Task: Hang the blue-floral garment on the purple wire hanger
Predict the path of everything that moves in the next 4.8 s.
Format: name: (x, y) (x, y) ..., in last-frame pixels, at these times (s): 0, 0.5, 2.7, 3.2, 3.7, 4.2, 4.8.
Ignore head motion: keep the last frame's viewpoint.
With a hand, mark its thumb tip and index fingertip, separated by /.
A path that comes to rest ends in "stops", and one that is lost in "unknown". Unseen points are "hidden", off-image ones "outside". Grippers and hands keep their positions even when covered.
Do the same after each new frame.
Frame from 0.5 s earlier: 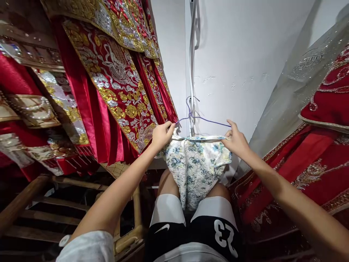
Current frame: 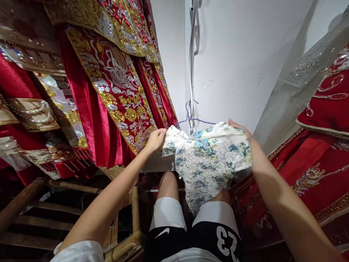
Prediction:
blue-floral garment: (204, 160) (195, 163) (190, 158) (188, 157) (186, 158) (189, 156) (193, 150)
left hand: (165, 128)/(165, 136) (157, 139)/(159, 140) (192, 183)/(180, 168) (195, 185)/(188, 174) (190, 187)/(183, 175) (185, 187)/(175, 178) (195, 184)/(196, 186)

